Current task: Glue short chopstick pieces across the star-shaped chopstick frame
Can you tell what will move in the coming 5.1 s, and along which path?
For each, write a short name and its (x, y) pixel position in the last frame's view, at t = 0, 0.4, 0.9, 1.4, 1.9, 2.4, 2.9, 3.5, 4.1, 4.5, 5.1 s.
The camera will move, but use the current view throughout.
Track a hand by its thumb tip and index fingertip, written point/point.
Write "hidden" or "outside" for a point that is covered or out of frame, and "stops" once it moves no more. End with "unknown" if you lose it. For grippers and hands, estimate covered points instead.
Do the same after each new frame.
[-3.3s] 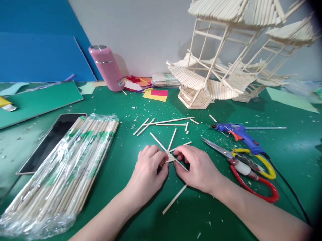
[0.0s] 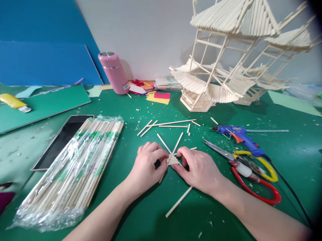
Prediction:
blue hot glue gun: (239, 135) (239, 135) (239, 135) (239, 135) (239, 135) (239, 135) (239, 135) (236, 133) (235, 128) (229, 125) (236, 128)
short chopstick piece: (214, 121) (214, 121) (214, 121) (214, 121) (214, 121) (214, 121) (214, 121) (214, 121) (214, 121) (214, 121) (207, 124)
left hand: (165, 158)/(169, 161) (166, 161)/(174, 163) (167, 164)/(182, 164) (166, 164)/(181, 163) (167, 163)/(178, 161) (170, 163)/(175, 153) (170, 161)/(173, 150) (163, 150)/(158, 162) (163, 149)/(160, 157) (162, 149)/(162, 154) (161, 150)/(163, 154)
right hand: (174, 164)/(178, 159) (175, 165)/(178, 159) (176, 164)/(178, 158) (176, 164)/(178, 158) (179, 165)/(178, 158) (180, 165)/(178, 157) (186, 156)/(187, 150) (258, 156)/(260, 150) (253, 144)/(250, 141) (240, 123)/(237, 121) unknown

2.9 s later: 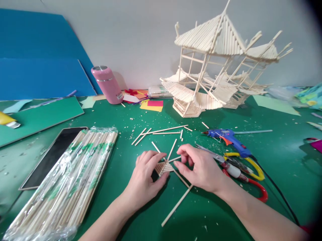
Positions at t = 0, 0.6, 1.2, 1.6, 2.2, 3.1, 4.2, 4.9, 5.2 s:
blue hot glue gun: (227, 137) (227, 136) (226, 131) (220, 129) (227, 131) stops
long wooden chopstick: (166, 130) (166, 130) (166, 130) (166, 130) (166, 130) (166, 130) (167, 129) (118, 144) (144, 178)
short chopstick piece: (205, 125) (205, 125) (205, 125) (205, 125) (198, 129) (182, 137) (187, 135) stops
left hand: (165, 169)/(167, 157) (157, 159)/(152, 171) (156, 158)/(155, 165) (155, 158)/(156, 162) (155, 159)/(157, 162) (150, 155)/(152, 161) (148, 133)/(151, 139) (155, 162)/(155, 165) (183, 178)/(184, 177)
right hand: (179, 163)/(179, 156) (246, 157)/(248, 151) (241, 146)/(239, 143) (228, 127)/(225, 125) unknown

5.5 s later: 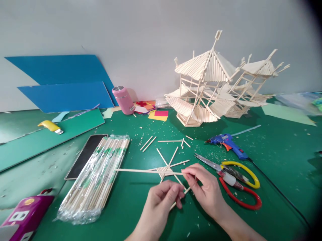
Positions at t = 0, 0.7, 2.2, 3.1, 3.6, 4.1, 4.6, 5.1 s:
long wooden chopstick: (151, 172) (137, 195) (197, 176) (193, 177) (193, 176) (192, 176) (189, 174) (187, 175)
left hand: (178, 187)/(185, 194) (167, 185)/(169, 184) (166, 179)/(166, 167) (164, 176)/(164, 169) (164, 176)/(164, 169) (163, 175)/(164, 170) (160, 175)/(161, 170) (161, 175)/(162, 170)
right hand: (187, 177)/(182, 176) (186, 178)/(181, 176) (184, 178)/(179, 176) (179, 177)/(175, 175) (178, 178)/(175, 175) (178, 176)/(174, 175) (173, 176)/(171, 175) (229, 180)/(225, 171)

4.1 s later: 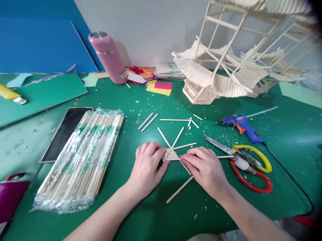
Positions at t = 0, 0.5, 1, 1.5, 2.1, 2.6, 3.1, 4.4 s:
red and yellow handled scissors: (237, 159) (237, 159) (237, 157) (247, 153) stops
right hand: (185, 160)/(180, 159) (180, 160)/(176, 159) (242, 165)/(238, 154) (249, 159)/(247, 147) (184, 162)/(182, 158) (184, 160)/(182, 162) stops

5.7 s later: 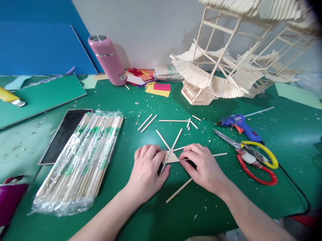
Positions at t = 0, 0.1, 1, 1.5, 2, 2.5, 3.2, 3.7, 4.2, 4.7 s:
left hand: (168, 164)/(168, 155) (168, 165)/(168, 155) (163, 153)/(166, 154) (168, 161)/(170, 155) stops

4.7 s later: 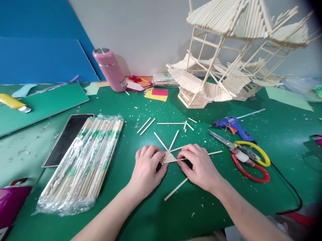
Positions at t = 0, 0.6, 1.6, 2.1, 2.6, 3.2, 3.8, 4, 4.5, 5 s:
red and yellow handled scissors: (239, 153) (239, 153) (239, 153) (239, 152) (237, 156) (213, 174) (211, 178) (209, 177) (209, 177) (208, 181)
long wooden chopstick: (192, 157) (193, 158) (210, 169) (204, 126) (193, 126) (193, 124) (209, 132) (215, 137) (220, 139) (226, 143)
left hand: (166, 161)/(167, 156) (166, 161)/(167, 156) (181, 176)/(182, 183) (183, 151)/(186, 157) (179, 149)/(183, 157) (174, 151)/(180, 158) (180, 157)/(184, 159) (182, 160)/(187, 161) (182, 160)/(189, 164) (185, 164)/(192, 170)
right hand: (181, 161)/(178, 161) (180, 159)/(179, 162) (192, 172)/(190, 174) (250, 165)/(249, 151) (248, 164)/(243, 152) (214, 189)/(213, 161) (208, 191)/(209, 164) (206, 186)/(209, 162) (206, 185)/(207, 161) (206, 190)/(207, 162)

